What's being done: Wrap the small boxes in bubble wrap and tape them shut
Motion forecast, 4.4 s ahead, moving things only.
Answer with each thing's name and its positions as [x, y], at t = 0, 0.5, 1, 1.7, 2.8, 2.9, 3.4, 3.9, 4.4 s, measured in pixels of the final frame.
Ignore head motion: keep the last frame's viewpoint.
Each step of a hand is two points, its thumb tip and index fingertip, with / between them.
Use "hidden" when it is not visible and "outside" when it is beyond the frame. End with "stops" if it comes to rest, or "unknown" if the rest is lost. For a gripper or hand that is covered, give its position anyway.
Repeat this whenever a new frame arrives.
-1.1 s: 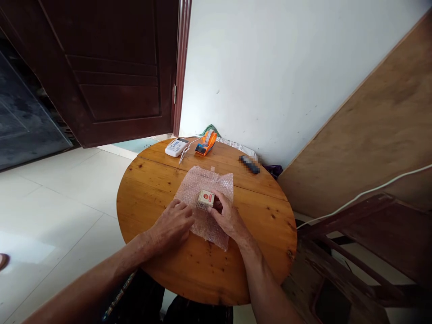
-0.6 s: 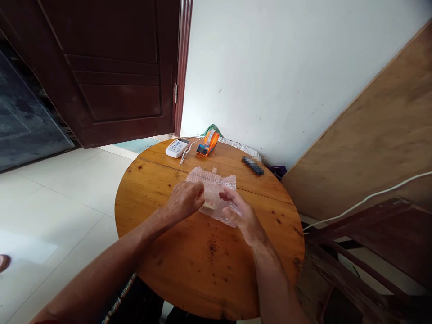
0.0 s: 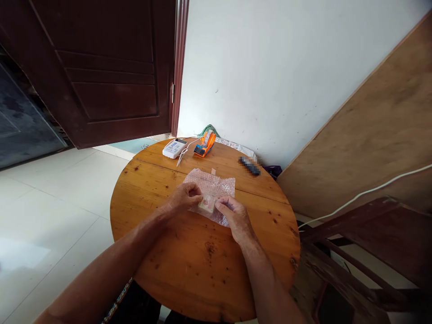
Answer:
pink bubble wrap sheet: [210, 195] [210, 199] [208, 194] [205, 197] [217, 203] [217, 203] [215, 198] [208, 195] [209, 195]
left hand: [201, 198]/[200, 198] [197, 202]/[197, 203] [199, 201]/[196, 202] [184, 205]/[178, 204] [205, 211]/[205, 215] [207, 210]/[206, 213] [209, 210]/[210, 210] [205, 210]/[207, 194] [205, 210]/[205, 205]
right hand: [216, 202]/[217, 206] [218, 205]/[219, 209] [204, 214]/[201, 209] [201, 214]/[197, 210] [240, 216]/[242, 209] [235, 217]/[239, 209] [221, 203]/[227, 192] [210, 210]/[209, 191] [216, 209]/[213, 189]

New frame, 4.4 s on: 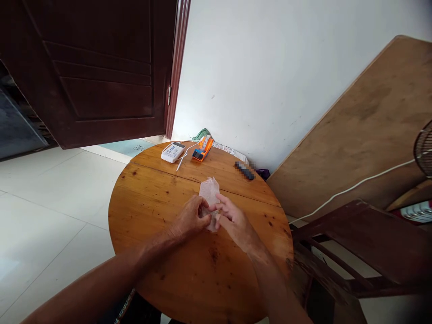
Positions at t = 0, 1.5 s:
left hand: [206, 216]/[206, 210] [206, 218]/[216, 216]
right hand: [219, 215]/[214, 194] [221, 189]/[222, 183]

